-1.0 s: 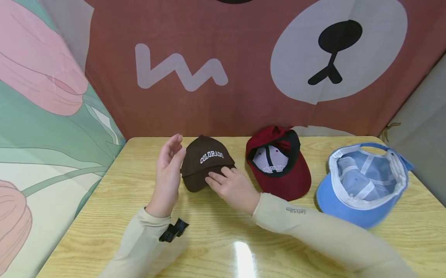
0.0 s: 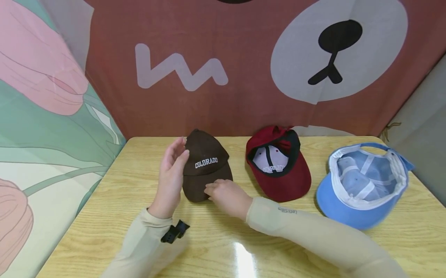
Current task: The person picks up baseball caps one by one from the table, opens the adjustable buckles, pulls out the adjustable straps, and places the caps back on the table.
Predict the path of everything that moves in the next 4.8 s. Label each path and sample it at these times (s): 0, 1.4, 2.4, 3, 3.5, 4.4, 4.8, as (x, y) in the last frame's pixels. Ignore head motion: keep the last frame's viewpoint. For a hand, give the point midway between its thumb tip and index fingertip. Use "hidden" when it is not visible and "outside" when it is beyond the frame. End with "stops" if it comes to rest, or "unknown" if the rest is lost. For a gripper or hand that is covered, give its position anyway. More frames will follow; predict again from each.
red baseball cap: (277, 163) (277, 163) (277, 163) (276, 164) (274, 160) (259, 155) (253, 154)
left hand: (186, 145) (205, 154) (212, 160) (214, 162) (222, 167) (232, 166) (233, 170)
right hand: (209, 197) (285, 164) (303, 165) (304, 172) (302, 169) (292, 164) (290, 164)

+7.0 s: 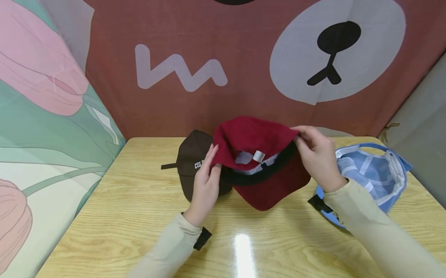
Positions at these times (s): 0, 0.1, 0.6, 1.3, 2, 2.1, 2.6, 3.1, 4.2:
red baseball cap: (260, 160) (259, 165) (251, 168) (251, 165) (270, 169) (269, 169) (262, 186) (268, 197) (263, 183)
left hand: (221, 154) (219, 152) (209, 146) (217, 149) (238, 154) (240, 146) (258, 145) (251, 159) (251, 149)
right hand: (294, 132) (293, 134) (280, 142) (261, 146) (279, 131) (277, 133) (262, 145) (256, 155) (265, 143)

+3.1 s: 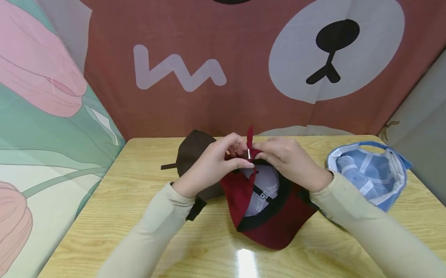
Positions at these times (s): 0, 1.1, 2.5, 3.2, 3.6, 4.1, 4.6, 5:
red baseball cap: (267, 197) (262, 183) (261, 184) (261, 179) (263, 173) stops
left hand: (250, 159) (250, 150) (247, 146) (247, 144) (245, 138) stops
right hand: (255, 155) (264, 143) (264, 140) (267, 136) (267, 131) (267, 129) (268, 129) (270, 130)

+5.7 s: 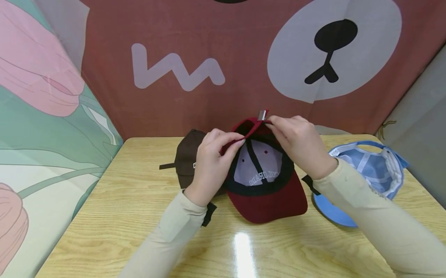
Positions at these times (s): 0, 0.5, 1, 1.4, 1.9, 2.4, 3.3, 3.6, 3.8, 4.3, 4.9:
red baseball cap: (264, 172) (265, 171) (266, 169) (267, 164) (263, 163) (251, 153) (247, 144) (248, 142) (248, 142) (249, 142) (263, 139)
left hand: (246, 141) (246, 144) (243, 153) (243, 153) (231, 153) (216, 146) (202, 139) (201, 140) (201, 141) (202, 139) (208, 145)
right hand: (270, 127) (271, 126) (275, 121) (278, 119) (282, 118) (273, 134) (289, 137) (290, 144) (290, 149) (292, 164) (303, 165)

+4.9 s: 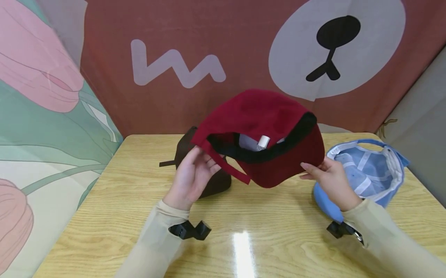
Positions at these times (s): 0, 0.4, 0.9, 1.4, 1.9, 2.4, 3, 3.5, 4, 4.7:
red baseball cap: (264, 137) (280, 135) (291, 142) (296, 145) (283, 145) (273, 153) (273, 158) stops
left hand: (209, 143) (208, 143) (208, 147) (210, 150) (212, 152) (212, 154) (212, 154) (212, 154) (214, 155) (218, 160)
right hand: (304, 163) (317, 163) (337, 165) (346, 154) (312, 153) (277, 170) (267, 188) (278, 188) (317, 180) (365, 178)

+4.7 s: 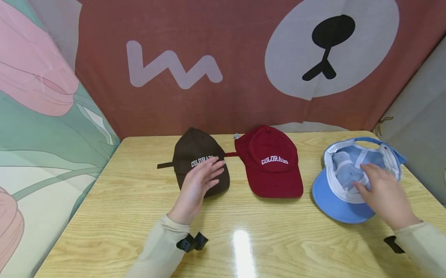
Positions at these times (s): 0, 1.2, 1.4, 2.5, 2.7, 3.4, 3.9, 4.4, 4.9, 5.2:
light blue baseball cap: (357, 179) (359, 180) (359, 180) (345, 160) (339, 159) (320, 154) (300, 152) (281, 151) (262, 156) (256, 152)
left hand: (216, 161) (220, 163) (219, 164) (221, 166) (223, 166) (235, 171) (250, 177) (256, 179) (252, 180) (246, 177)

